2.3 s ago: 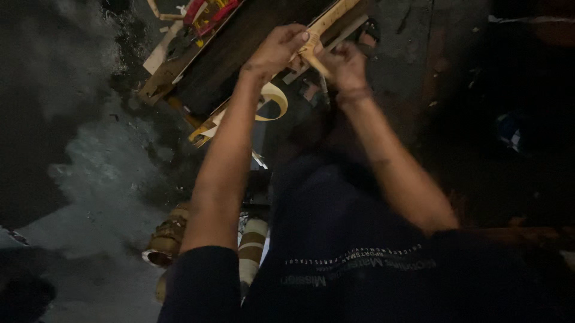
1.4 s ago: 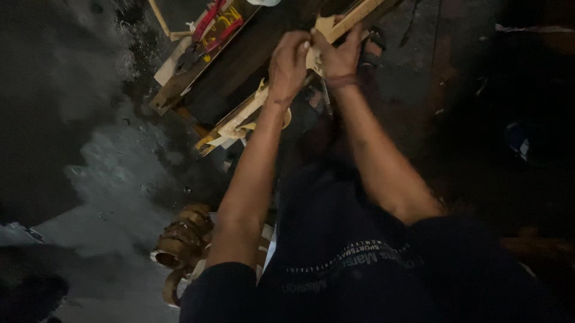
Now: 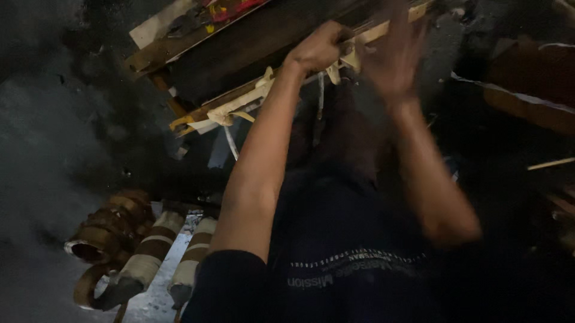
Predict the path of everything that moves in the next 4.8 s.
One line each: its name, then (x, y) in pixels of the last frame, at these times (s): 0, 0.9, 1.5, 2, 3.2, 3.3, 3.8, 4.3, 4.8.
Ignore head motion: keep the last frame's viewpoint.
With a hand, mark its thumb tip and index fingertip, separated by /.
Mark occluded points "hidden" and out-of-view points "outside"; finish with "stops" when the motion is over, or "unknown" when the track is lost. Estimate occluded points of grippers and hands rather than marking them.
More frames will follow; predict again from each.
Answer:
long tan paper strip: (281, 100) (281, 100) (281, 100) (281, 100) (281, 100) (281, 100) (280, 92) (283, 92) (433, 131)
short tan paper strip: (350, 56) (351, 53) (341, 43) (332, 58) stops
left hand: (356, 39)/(358, 22) (349, 63)/(354, 24) (351, 40)/(344, 36) (345, 31)/(341, 29) outside (323, 8)/outside (294, 85)/(264, 76) (285, 95)/(275, 79) (405, 141)/(417, 113)
right hand: (344, 36)/outside (350, 33)/(356, 55) (353, 65)/(349, 24) (358, 26)/(386, 29) outside/(352, 17) (345, 1)/(340, 21) (354, 82)/(367, 82) (288, 87)/(299, 72) (427, 119)/(443, 111)

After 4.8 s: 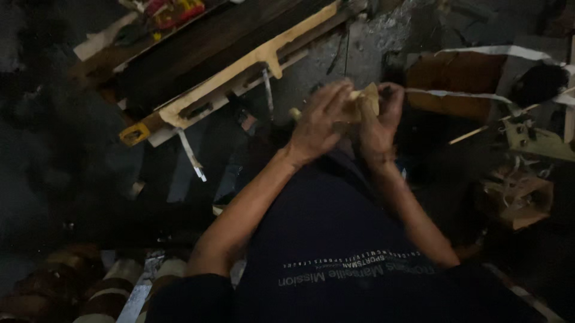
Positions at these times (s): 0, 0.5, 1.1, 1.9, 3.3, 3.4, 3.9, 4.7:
long tan paper strip: (361, 100) (363, 119) (476, 68) (496, 85) (512, 83) (511, 85) (493, 92) (500, 82)
left hand: (344, 118)/(345, 86) (398, 112)/(418, 75) (458, 71)/(473, 37) (493, 81)/(477, 102) (519, 63)/(508, 73) (521, 66)/(508, 75) (517, 67)/(508, 73) (522, 53)/(511, 63)
right hand: (357, 97)/(368, 89) (424, 100)/(437, 71) (481, 61)/(501, 45) (547, 36)/(567, 22) outside outside (520, 53)/(560, 15) outside

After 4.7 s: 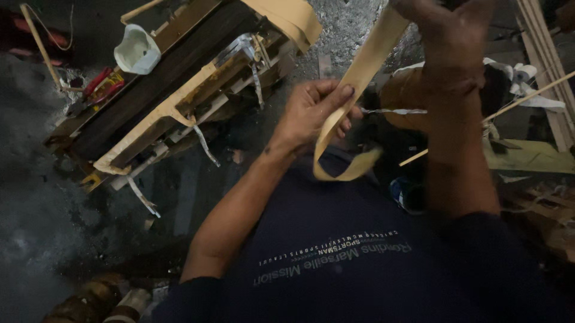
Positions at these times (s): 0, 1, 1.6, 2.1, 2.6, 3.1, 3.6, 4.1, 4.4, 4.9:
long tan paper strip: (337, 117) hidden (210, 150) (166, 156) (174, 146) (258, 127) (307, 90) (291, 58) (293, 54) (275, 69)
left hand: (348, 86)/(357, 94) (279, 150)/(283, 149) (211, 154)/(217, 150) (163, 157)/(167, 149) (161, 143)/(177, 140) (246, 127)/(252, 119) (280, 99)/(276, 90) (264, 73)/(258, 56) (260, 72)/(250, 63) (253, 69)/(235, 59)
right hand: (405, 9)/outside (413, 70)/(456, 25) (124, 90)/(107, 68) (118, 81)/(123, 64) unknown

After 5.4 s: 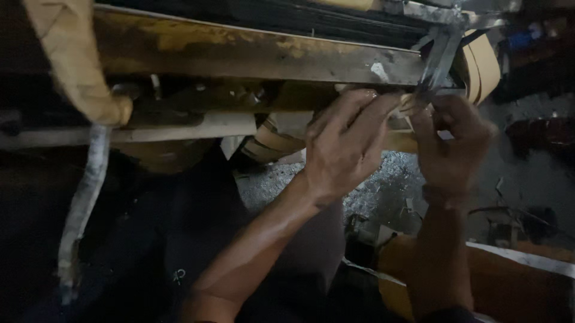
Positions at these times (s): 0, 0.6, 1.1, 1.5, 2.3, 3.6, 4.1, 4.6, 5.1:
long tan paper strip: (402, 139) (398, 134) (391, 144) (348, 160) (465, 152) (384, 185) (389, 152) (373, 55) (439, 112)
left hand: (381, 114)/(388, 94) (378, 120)/(379, 104) (384, 136)/(385, 114) (377, 115)/(381, 88) (375, 112)/(398, 65) (382, 113)/(390, 92) (381, 112)/(382, 87) (399, 125)/(409, 79) (373, 113)/(388, 90)
right hand: (417, 103)/(423, 102) (396, 123)/(397, 119) (382, 160)/(383, 151) (410, 124)/(427, 108) (423, 119)/(439, 93) (391, 168)/(421, 150) (410, 65)/(449, 61) (415, 115)/(445, 76) (431, 131)/(438, 134)

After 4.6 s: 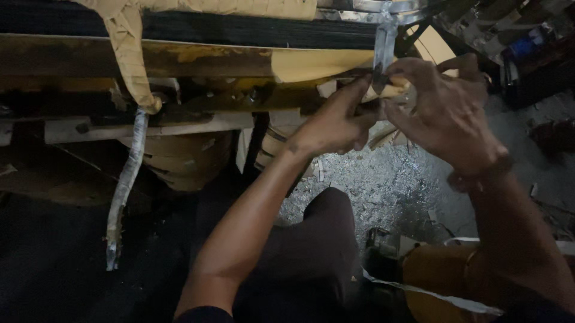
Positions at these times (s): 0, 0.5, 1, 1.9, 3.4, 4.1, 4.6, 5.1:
long tan paper strip: (346, 63) (412, 102) (387, 180) (407, 86) (398, 87) (454, 52) (419, 65) (409, 97)
left hand: (377, 115)/(382, 79) (357, 111)/(366, 91) (372, 106)/(367, 89) (372, 82)/(385, 92) (394, 105)/(397, 95) (379, 92)/(382, 88) (382, 95)/(387, 89) (376, 92)/(378, 83)
right hand: (389, 105)/(404, 70) (408, 119)/(419, 123) (379, 121)/(386, 106) (410, 96)/(422, 67) outside (370, 68)/(378, 67) (401, 82)/(403, 63) (417, 106)/(426, 105)

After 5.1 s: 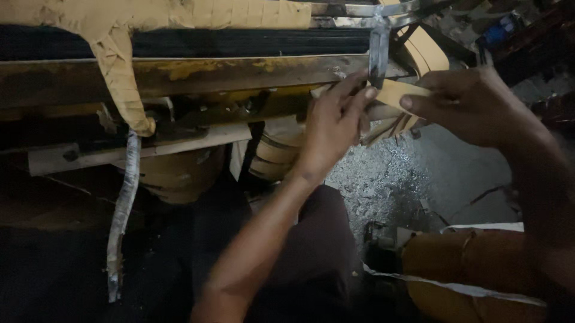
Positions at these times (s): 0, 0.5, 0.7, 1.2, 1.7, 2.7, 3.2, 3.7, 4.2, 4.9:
long tan paper strip: (402, 95) (358, 154) (361, 40) (383, 77) (395, 87) (393, 72) (391, 79) (350, 67) (380, 70) (384, 73)
left hand: (369, 93)/(370, 82) (370, 108)/(367, 95) (358, 99)/(355, 99) (359, 83)/(376, 78) (382, 108)/(363, 73) (364, 76)/(384, 77) (380, 90)/(367, 71) (344, 96)/(347, 87) (360, 91)/(360, 73) (391, 62)/(379, 72)
right hand: (410, 104)/(418, 102) (408, 74)/(429, 46) (362, 73)/(396, 42) (393, 88)/(401, 48) (402, 101)/(411, 99) (412, 68)/(420, 46) (377, 57)/(389, 54) (364, 57)/(407, 46) (403, 63)/(411, 52) (405, 66)/(423, 47)

